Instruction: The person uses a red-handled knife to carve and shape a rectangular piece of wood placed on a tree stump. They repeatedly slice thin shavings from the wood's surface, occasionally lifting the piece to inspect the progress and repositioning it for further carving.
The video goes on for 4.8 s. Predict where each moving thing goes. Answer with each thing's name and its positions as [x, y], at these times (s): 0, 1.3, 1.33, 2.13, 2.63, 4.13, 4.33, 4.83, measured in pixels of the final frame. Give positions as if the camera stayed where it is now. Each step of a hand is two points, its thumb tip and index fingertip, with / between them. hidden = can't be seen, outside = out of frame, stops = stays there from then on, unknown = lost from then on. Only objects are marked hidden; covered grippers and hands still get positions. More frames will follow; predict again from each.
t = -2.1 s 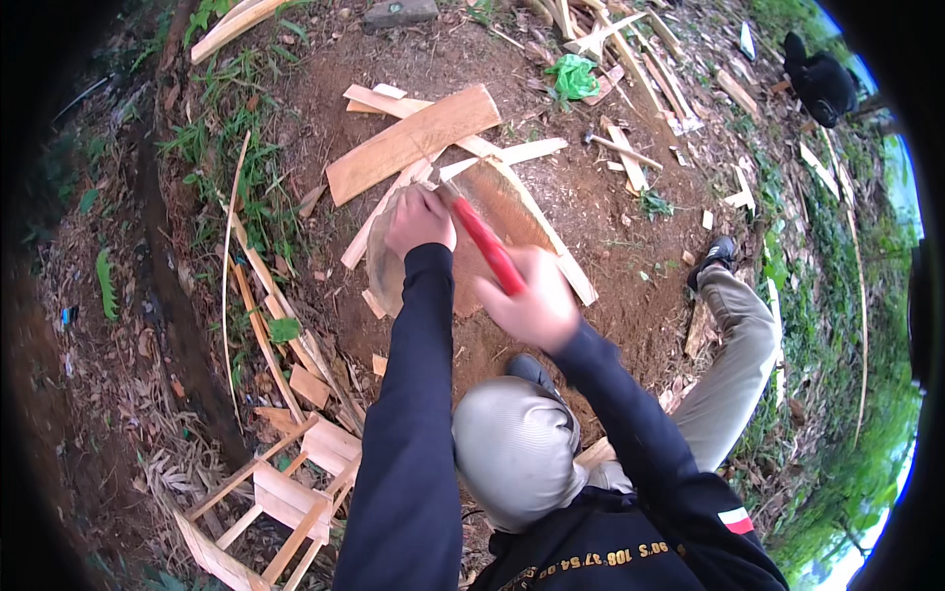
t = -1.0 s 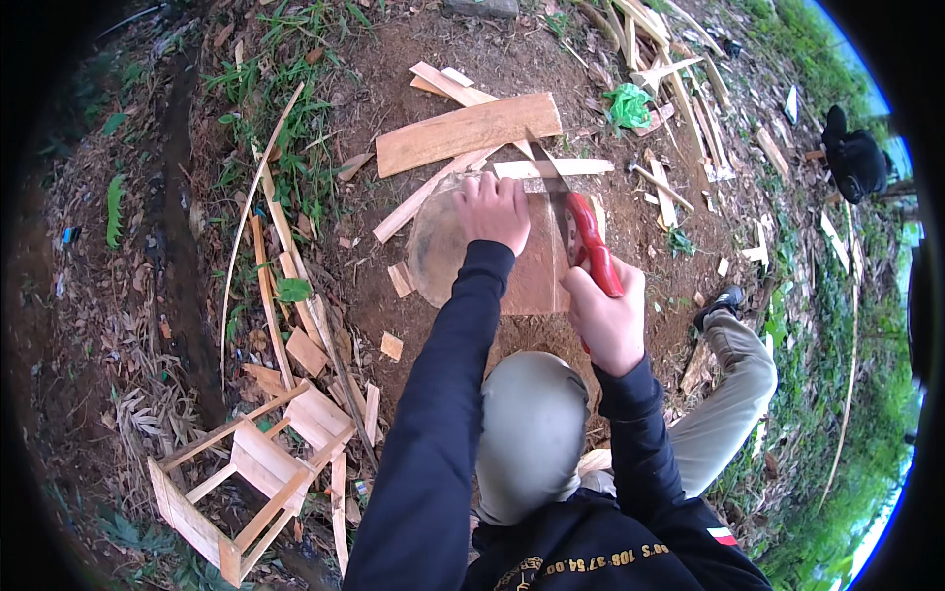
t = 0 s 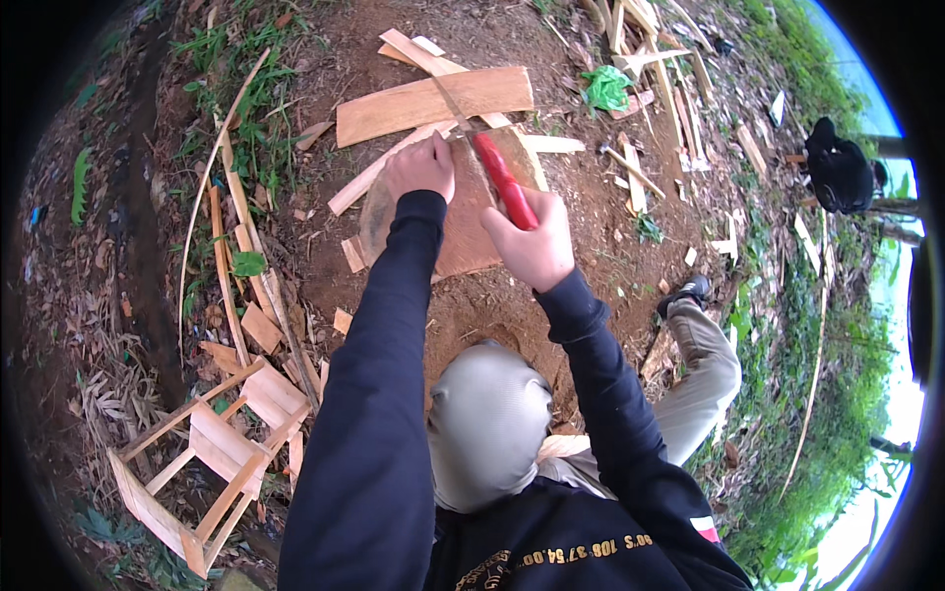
red-handled hand saw: [483, 143] [521, 232] [509, 209] [490, 164] [501, 169] [512, 218] [514, 208] [502, 190]
left hand: [442, 135]/[436, 158] [427, 149]/[422, 166] [431, 146]/[427, 163] [451, 138]/[450, 151] [456, 139]/[454, 155] [440, 140]/[439, 158] stops
right hand: [487, 210]/[510, 226] [525, 338]/[546, 350] [517, 299]/[536, 310] [523, 230]/[532, 246] [531, 222]/[538, 234] [523, 289]/[543, 309] [529, 297]/[546, 312] [512, 287]/[527, 299]

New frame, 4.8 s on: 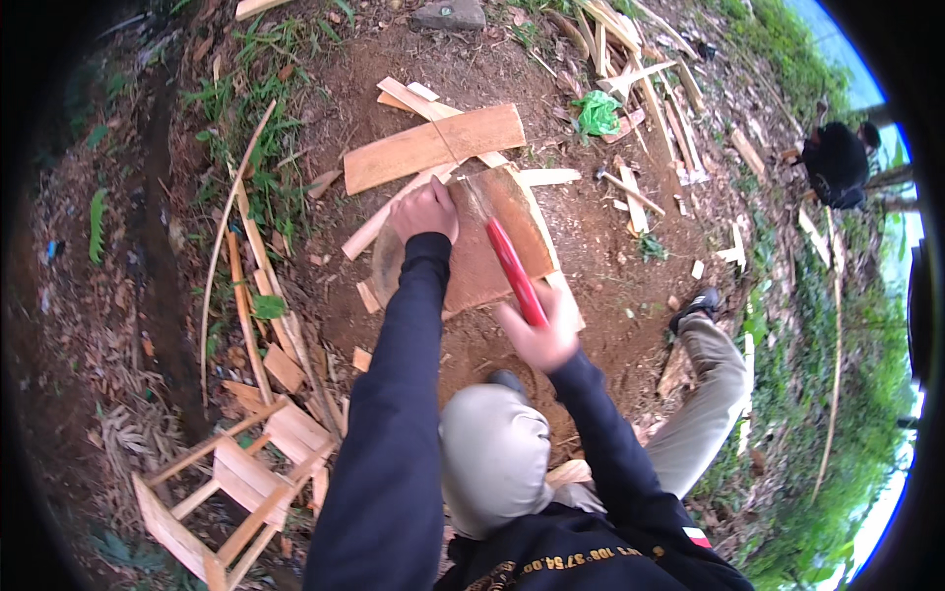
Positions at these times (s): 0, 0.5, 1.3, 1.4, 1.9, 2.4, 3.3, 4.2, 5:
red-handled hand saw: [492, 226] [527, 319] [535, 326] [507, 261] [494, 236] [527, 316] [532, 303] [506, 262] [511, 260]
right hand: [509, 315]/[525, 325] [534, 392]/[557, 404] [537, 399]/[552, 406] [522, 353]/[539, 364] [511, 331]/[531, 342] [535, 386]/[551, 396] [542, 390]/[561, 403] [523, 359]/[541, 368] [526, 362]/[543, 373]

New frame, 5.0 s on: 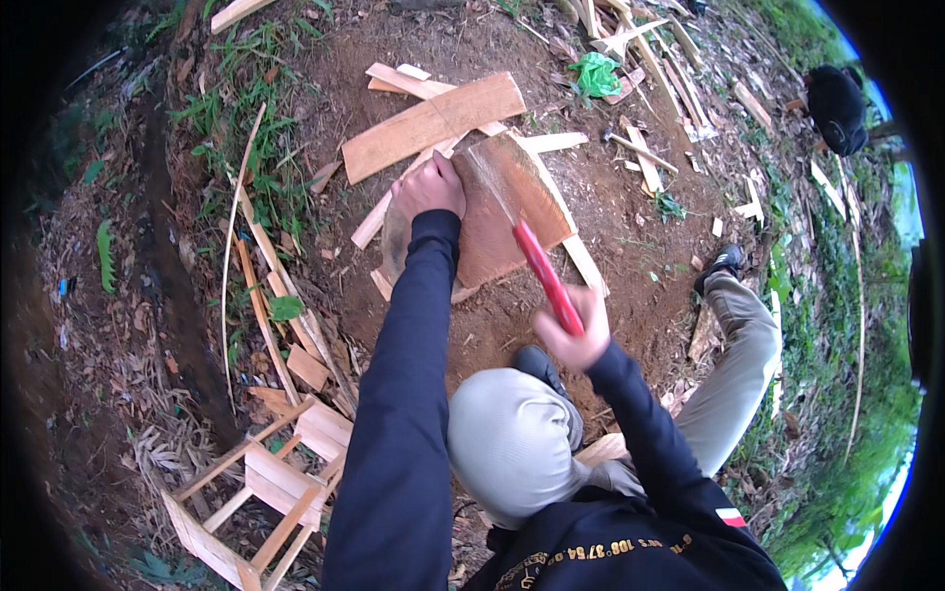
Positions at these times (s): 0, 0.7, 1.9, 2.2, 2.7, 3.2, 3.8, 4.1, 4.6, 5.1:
red-handled hand saw: [520, 228] [535, 258] [519, 217] [545, 259] [486, 179] [484, 177] [510, 204] [521, 208] [508, 177] [470, 165]
small thin wood piece: [447, 152] [442, 149] [444, 146] hidden hidden hidden [443, 152] [445, 154] [477, 158] [453, 160]
left hand: [436, 154]/[435, 170] [433, 157]/[433, 175] [435, 155]/[436, 171] [432, 154]/[434, 173] [436, 152]/[437, 167] [436, 152]/[437, 168] [436, 156]/[437, 172] [424, 161]/[429, 177] [462, 157]/[459, 163] [439, 161]/[432, 167]
right hand: [548, 334]/[567, 344] [562, 353]/[581, 368] [554, 309]/[574, 323] [569, 352]/[589, 366] [527, 266]/[550, 279] [525, 243]/[545, 258] [546, 267]/[566, 279] [544, 280]/[566, 293] [519, 232]/[532, 244] [486, 234]/[501, 246]

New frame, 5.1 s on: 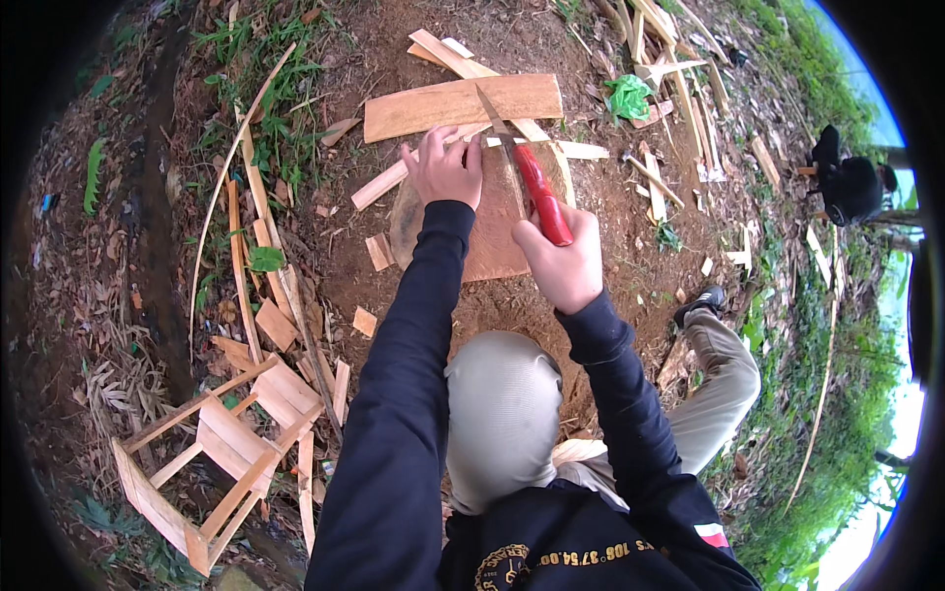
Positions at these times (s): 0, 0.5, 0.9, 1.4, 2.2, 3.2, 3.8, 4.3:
red-handled hand saw: [523, 152] [509, 147] [523, 151] [544, 199] [541, 165] [531, 150] [550, 198] [545, 189]
small thin wood piece: [490, 142] [473, 133] [477, 133] [474, 135] hidden [493, 128] [480, 131] [475, 131]
right hand: [521, 224]/[533, 239] [521, 216]/[541, 233] [539, 232]/[556, 248] [551, 271]/[570, 285] [551, 254]/[572, 272] [541, 238]/[558, 254] [567, 285]/[589, 305] [576, 268]/[594, 288]

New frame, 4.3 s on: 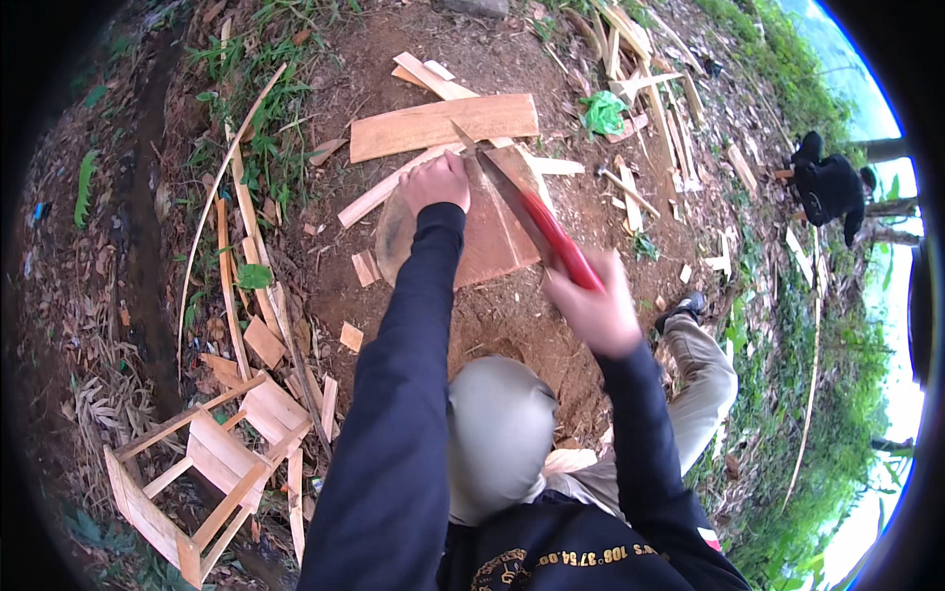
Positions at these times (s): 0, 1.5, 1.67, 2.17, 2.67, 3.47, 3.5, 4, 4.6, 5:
red-handled hand saw: [526, 201] [550, 227] [508, 185] [558, 246] [522, 162] [520, 199] [528, 223] [520, 212] [545, 280] [546, 284]
small thin wood piece: [461, 149] [472, 151] [474, 158] [466, 145] [492, 151] [447, 151] stops
left hand: [457, 151]/[452, 169] [457, 149]/[455, 166] [460, 159]/[457, 177] [454, 150]/[450, 166] [477, 151]/[474, 170] [443, 151]/[437, 171] stops
right hand: [556, 273]/[573, 292] [564, 286]/[578, 303] [527, 242]/[541, 259] [571, 317]/[583, 331] [531, 232]/[541, 243] [512, 274]/[533, 290] [528, 305]/[547, 320] [519, 310]/[515, 289] [535, 372]/[551, 376] [541, 380]/[556, 386]

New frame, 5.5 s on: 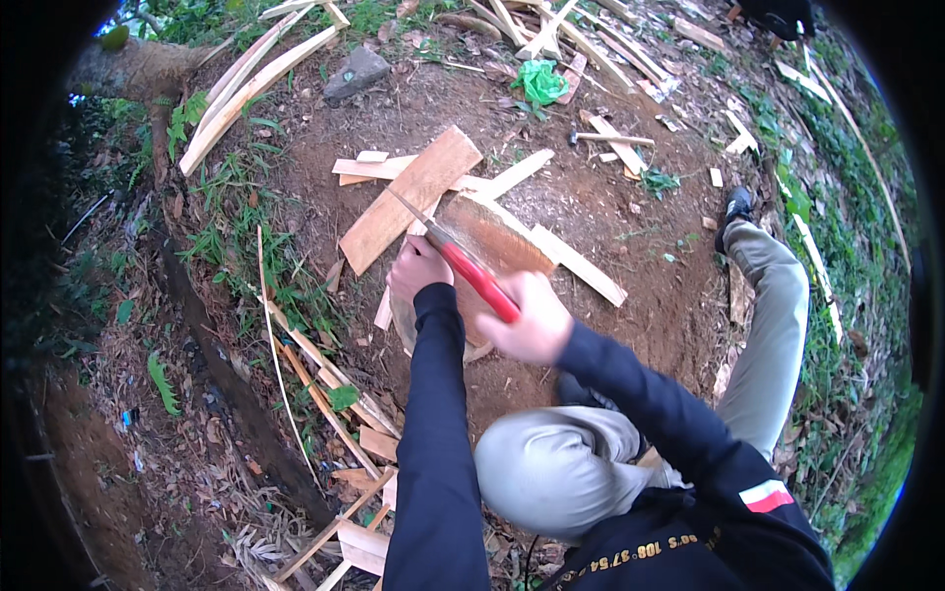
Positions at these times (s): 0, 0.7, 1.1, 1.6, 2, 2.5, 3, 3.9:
red-handled hand saw: [449, 251] [463, 262] [458, 259] [544, 325] [563, 347] [493, 283] [472, 279] [569, 349]
right hand: [495, 339]/[513, 334] [521, 351]/[537, 351] [517, 349]/[539, 351] [568, 390]/[589, 398] [582, 412]/[603, 421] [551, 372]/[570, 375] [538, 366]/[553, 371] [621, 450]/[634, 451]

